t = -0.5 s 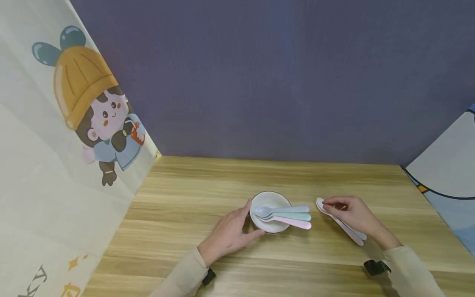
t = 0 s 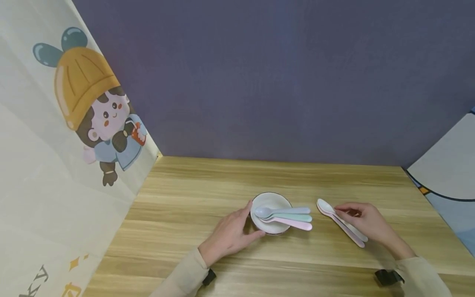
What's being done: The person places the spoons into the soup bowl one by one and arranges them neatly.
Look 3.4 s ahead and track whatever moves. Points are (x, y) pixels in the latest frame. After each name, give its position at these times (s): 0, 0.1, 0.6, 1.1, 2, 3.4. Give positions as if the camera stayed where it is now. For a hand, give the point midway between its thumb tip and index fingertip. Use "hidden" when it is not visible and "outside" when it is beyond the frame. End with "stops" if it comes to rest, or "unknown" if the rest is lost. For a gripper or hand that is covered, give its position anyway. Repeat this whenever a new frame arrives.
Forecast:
white plastic spoon: (343, 220) (343, 220) (343, 220) (343, 217) (348, 200) (342, 210)
left hand: (260, 217) (260, 217) (259, 215) (260, 215) (270, 204) (262, 212)
right hand: (339, 213) (341, 214) (348, 218) (349, 221) (351, 207) (348, 216)

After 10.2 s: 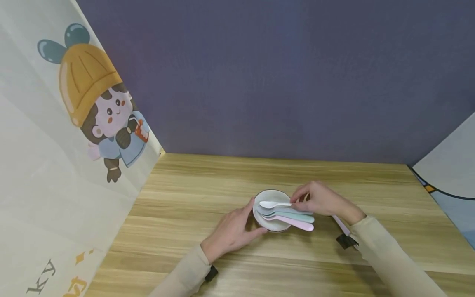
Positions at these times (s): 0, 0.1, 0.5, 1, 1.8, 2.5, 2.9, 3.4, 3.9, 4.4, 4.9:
pink plastic spoon: (341, 225) (341, 225) (341, 225) (341, 225) (341, 225) (341, 225) (341, 225) (341, 225) (338, 236) (339, 243) (338, 234)
left hand: (263, 213) (263, 213) (263, 213) (263, 212) (263, 212) (263, 212) (264, 212) (264, 214) (260, 219) (259, 223) (260, 219)
right hand: (294, 208) (293, 208) (292, 210) (299, 201) (315, 199) (325, 209) (329, 212) (339, 220) (342, 234) (345, 244) (344, 238)

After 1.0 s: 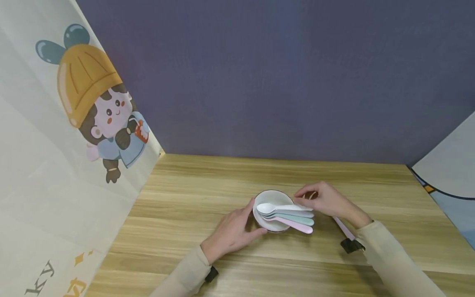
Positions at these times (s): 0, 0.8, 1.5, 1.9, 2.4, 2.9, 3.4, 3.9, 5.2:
pink plastic spoon: (341, 225) (341, 225) (341, 225) (341, 225) (341, 225) (339, 237) (340, 244) (338, 236) (340, 222)
left hand: (263, 213) (263, 213) (262, 213) (263, 214) (263, 216) (260, 221) (259, 224) (260, 220) unknown
right hand: (299, 202) (315, 201) (325, 211) (329, 214) (339, 222) (342, 236) (346, 246) (344, 240) (345, 228)

